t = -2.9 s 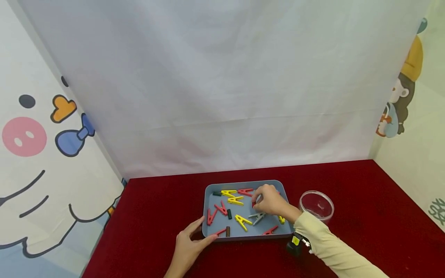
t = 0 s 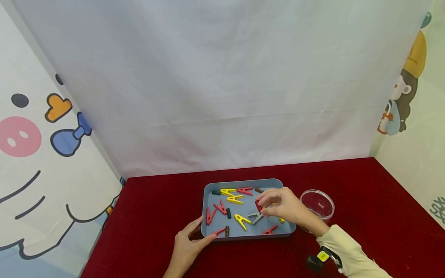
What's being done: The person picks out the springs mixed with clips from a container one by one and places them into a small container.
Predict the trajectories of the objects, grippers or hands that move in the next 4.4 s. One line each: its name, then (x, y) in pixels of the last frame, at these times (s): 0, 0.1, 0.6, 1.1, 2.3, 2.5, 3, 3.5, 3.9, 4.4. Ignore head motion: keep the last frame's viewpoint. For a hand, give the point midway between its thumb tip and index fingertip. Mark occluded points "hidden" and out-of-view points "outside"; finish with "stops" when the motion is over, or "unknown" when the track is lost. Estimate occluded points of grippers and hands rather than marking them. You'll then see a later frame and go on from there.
red spring: (259, 205) (259, 205) (261, 206) (266, 205) (277, 202) (279, 202) (283, 202) (289, 201) (297, 201) (305, 201)
right hand: (254, 205) (254, 205) (257, 206) (262, 204) (273, 202) (275, 202) (279, 201) (285, 200) (292, 200) (300, 200)

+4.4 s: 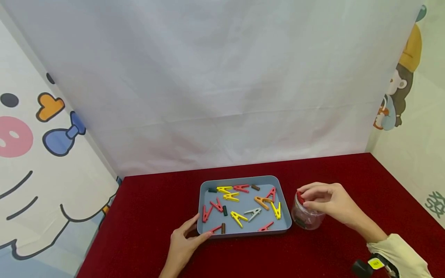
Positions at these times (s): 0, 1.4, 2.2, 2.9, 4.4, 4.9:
red spring: (300, 198) (306, 197) hidden hidden (310, 206) (310, 206)
right hand: (295, 197) (297, 193) (285, 186) (274, 183) (255, 181) (254, 182)

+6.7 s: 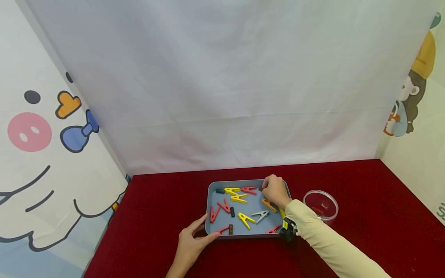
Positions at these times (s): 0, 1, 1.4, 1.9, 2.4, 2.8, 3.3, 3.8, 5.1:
brown spring: (261, 188) (263, 189) (264, 190) (264, 192) (266, 194) (267, 195) (267, 197) (270, 201) (288, 202)
right hand: (259, 187) (260, 188) (261, 189) (260, 190) (262, 192) (262, 193) (262, 195) (265, 199) (283, 201)

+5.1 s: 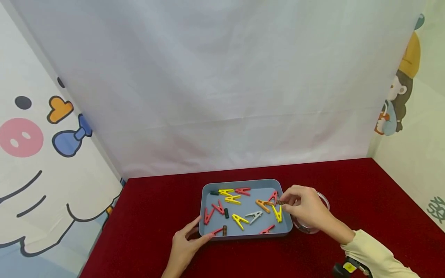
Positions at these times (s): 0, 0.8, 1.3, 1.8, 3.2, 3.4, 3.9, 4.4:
brown spring: (280, 202) (290, 201) (299, 201) (304, 202) (304, 221) (304, 221) hidden hidden
right hand: (276, 201) (285, 200) (292, 200) (299, 200) (292, 199) (287, 199) (278, 201) (268, 203)

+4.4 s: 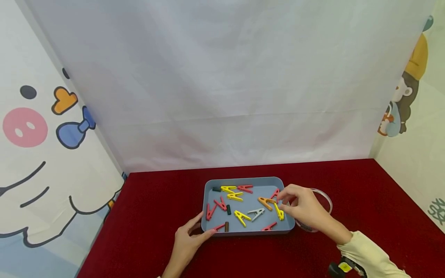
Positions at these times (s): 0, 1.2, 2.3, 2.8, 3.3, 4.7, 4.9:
right hand: (271, 201) (245, 210) (228, 217) (225, 219) stops

